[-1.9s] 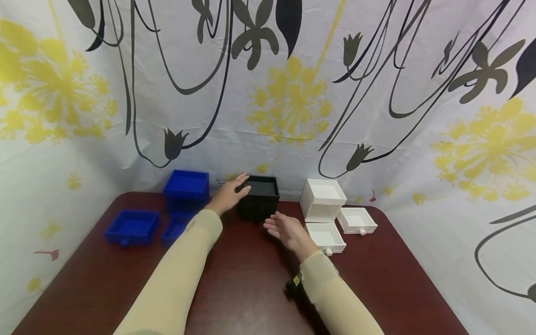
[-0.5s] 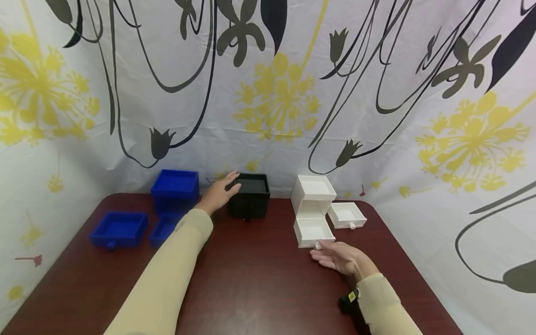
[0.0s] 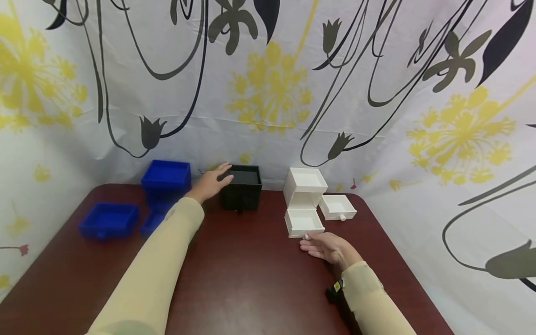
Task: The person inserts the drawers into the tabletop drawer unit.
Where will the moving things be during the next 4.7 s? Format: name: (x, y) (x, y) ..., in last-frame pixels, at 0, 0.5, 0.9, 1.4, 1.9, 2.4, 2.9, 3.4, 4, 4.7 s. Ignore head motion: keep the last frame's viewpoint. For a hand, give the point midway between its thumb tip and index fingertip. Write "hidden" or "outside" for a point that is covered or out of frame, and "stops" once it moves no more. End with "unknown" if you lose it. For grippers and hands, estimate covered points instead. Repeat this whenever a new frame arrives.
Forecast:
white drawer with knob: (304, 222) (305, 222) (306, 222) (307, 222) (307, 222) (306, 220) (312, 213) (310, 211) stops
left hand: (237, 170) (243, 165) (281, 166) (307, 173) stops
right hand: (310, 235) (311, 236) (310, 235) (311, 237) (310, 236) (309, 234) (314, 226) (313, 223) stops

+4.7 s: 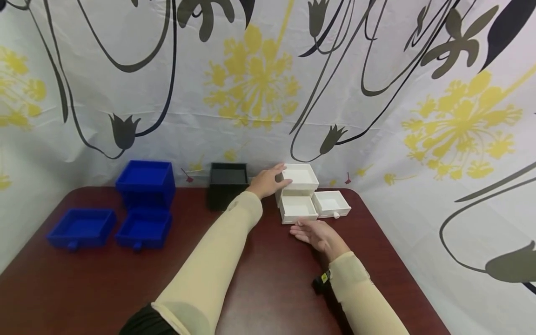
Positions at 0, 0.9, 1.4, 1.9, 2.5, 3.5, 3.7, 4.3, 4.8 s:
right hand: (301, 222) (301, 217) (300, 217) (300, 218) (300, 218) (300, 213) (299, 212) stops

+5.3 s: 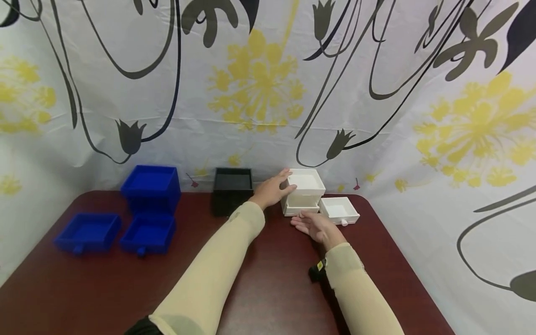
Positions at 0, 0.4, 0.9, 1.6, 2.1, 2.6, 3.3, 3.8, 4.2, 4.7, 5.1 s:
white drawer with knob: (339, 210) (339, 210) (339, 210) (339, 210) (339, 210) (338, 210) (344, 211) (335, 216) (322, 214) (309, 211) (308, 212)
right hand: (303, 213) (303, 210) (304, 209) (316, 216) (342, 226) (344, 222) (349, 221) (340, 229) (328, 228) (314, 225) (313, 225)

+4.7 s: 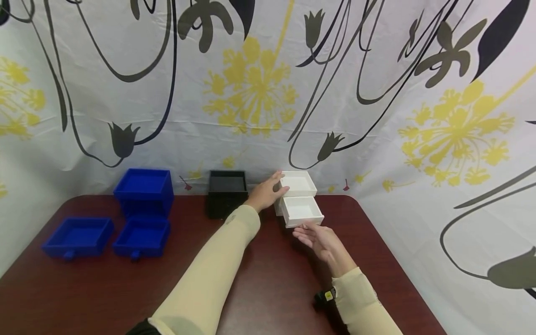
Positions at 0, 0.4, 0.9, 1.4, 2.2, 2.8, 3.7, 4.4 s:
white drawer with knob: (301, 211) (301, 212) (301, 210) (300, 208) (300, 207) (299, 205) (298, 201) (297, 199)
right hand: (307, 224) (306, 224) (305, 222) (304, 218) (304, 215) (303, 213) (301, 206) (299, 202)

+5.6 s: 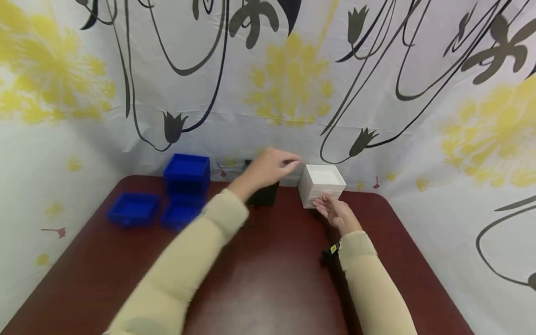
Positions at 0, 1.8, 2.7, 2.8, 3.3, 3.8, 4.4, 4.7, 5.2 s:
blue drawer with knob: (184, 214) (184, 214) (184, 214) (184, 214) (184, 214) (183, 207) (183, 204) stops
left hand: (303, 162) (182, 160) stops
right hand: (326, 195) (309, 205) (190, 231) (182, 233) (171, 224) (177, 218) (178, 215) stops

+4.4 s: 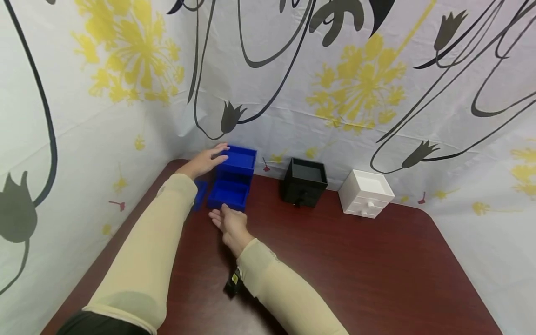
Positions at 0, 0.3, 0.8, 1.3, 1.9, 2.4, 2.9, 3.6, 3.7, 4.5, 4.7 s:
right hand: (227, 206) (227, 204) (228, 203) (230, 203) (230, 203) (232, 201) (231, 200) (232, 197) stops

